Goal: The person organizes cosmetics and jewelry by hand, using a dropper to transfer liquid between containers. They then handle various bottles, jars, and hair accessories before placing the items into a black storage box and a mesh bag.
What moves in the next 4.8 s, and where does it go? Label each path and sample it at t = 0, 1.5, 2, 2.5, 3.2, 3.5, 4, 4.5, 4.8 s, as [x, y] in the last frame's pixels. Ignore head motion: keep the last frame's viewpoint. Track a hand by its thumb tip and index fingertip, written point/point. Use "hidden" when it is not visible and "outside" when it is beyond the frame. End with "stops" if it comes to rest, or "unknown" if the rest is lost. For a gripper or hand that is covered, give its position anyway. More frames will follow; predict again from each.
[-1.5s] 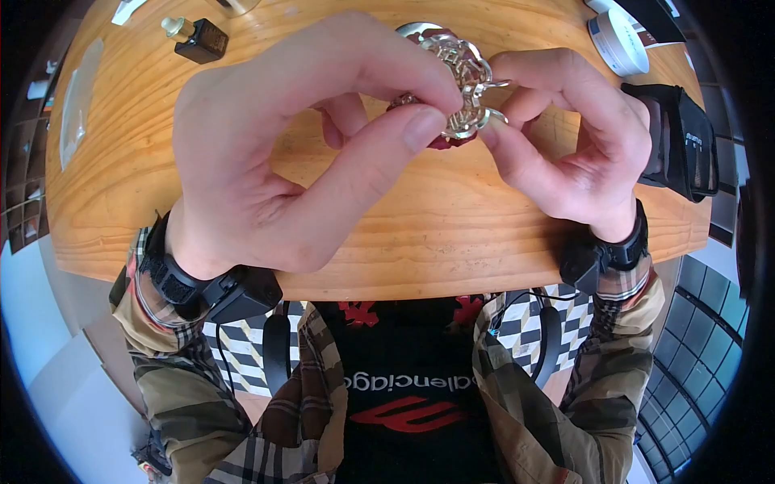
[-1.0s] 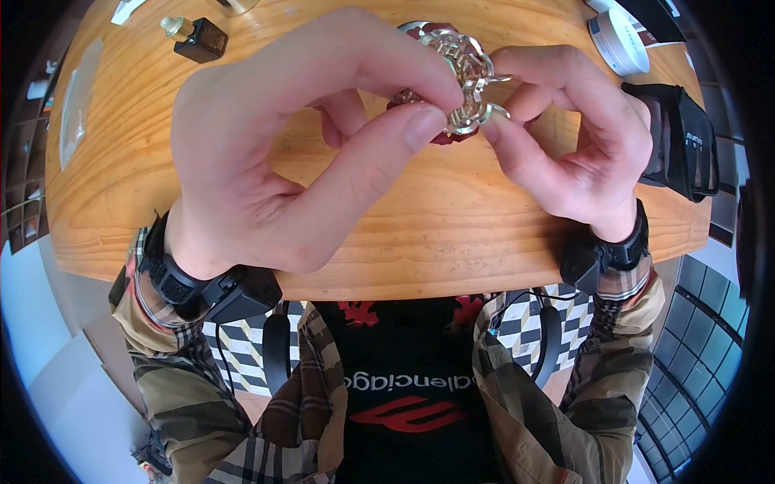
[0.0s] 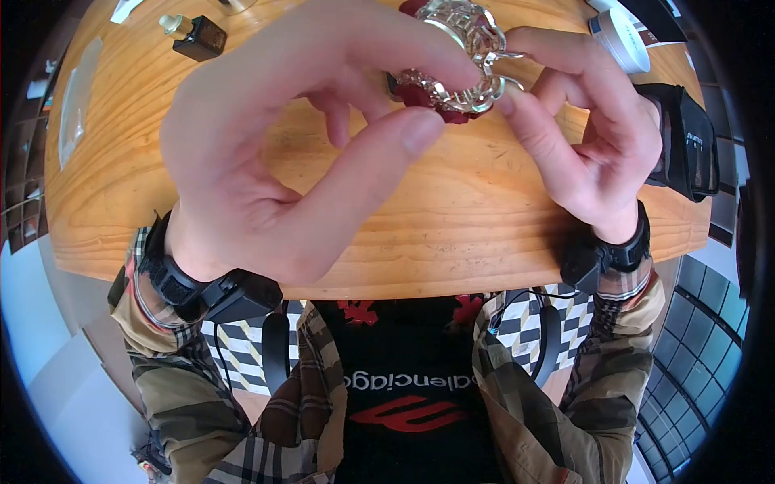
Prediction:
left hand: [376, 115]/[403, 68] [385, 126]/[429, 72] [389, 128]/[429, 76] [395, 131]/[431, 77] [394, 135]/[435, 77] [392, 132]/[434, 78] [393, 135]/[436, 82] [392, 137]/[436, 83] [396, 142]/[434, 85]

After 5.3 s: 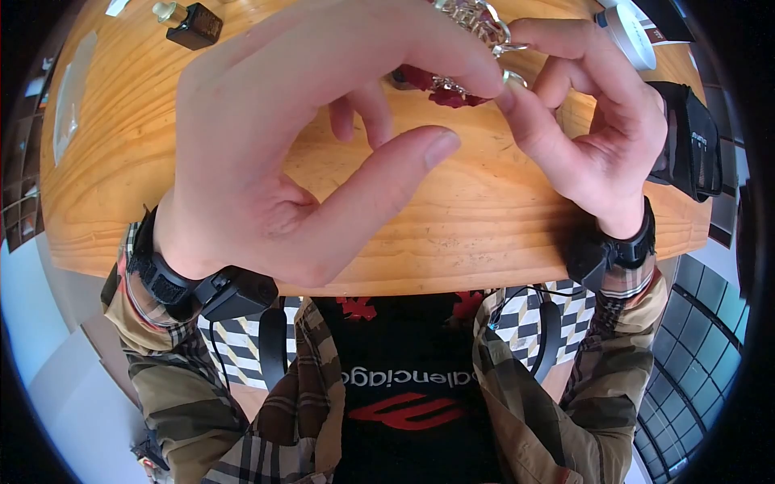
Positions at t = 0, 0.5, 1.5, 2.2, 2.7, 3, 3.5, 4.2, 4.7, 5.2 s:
gold hair claw clip with red roses: [465, 45] [466, 39] [465, 42] [464, 43] [462, 42] [470, 37] [473, 28] [473, 35] [478, 9] outside
left hand: [398, 128]/[446, 68] [397, 126]/[445, 66] [401, 125]/[447, 65] [401, 128]/[450, 70] [399, 128]/[449, 72] [402, 115]/[444, 66] [406, 104]/[423, 40] [426, 105]/[454, 28] [399, 65]/[444, 6] [176, 23]/[187, 4]

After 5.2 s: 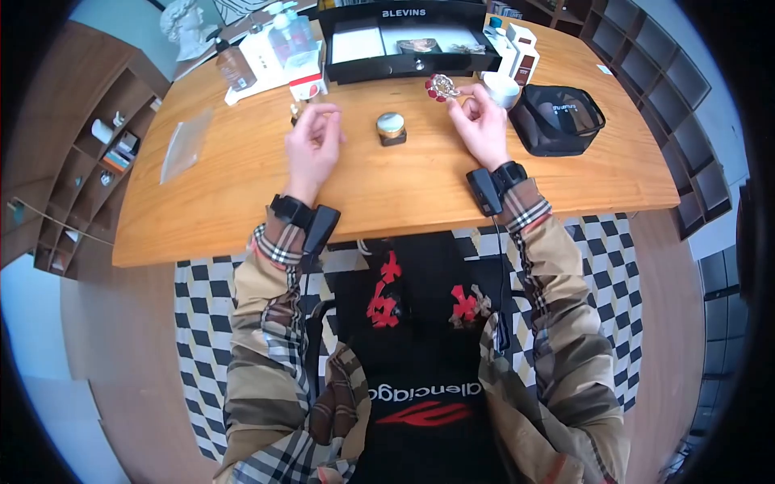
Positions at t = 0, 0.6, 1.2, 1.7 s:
gold hair claw clip with red roses: [442, 88] [433, 92] [436, 97] [427, 103]
right hand: [450, 102]/[458, 94] [441, 110]/[449, 101] [444, 109]/[454, 108] [438, 114]/[446, 112]

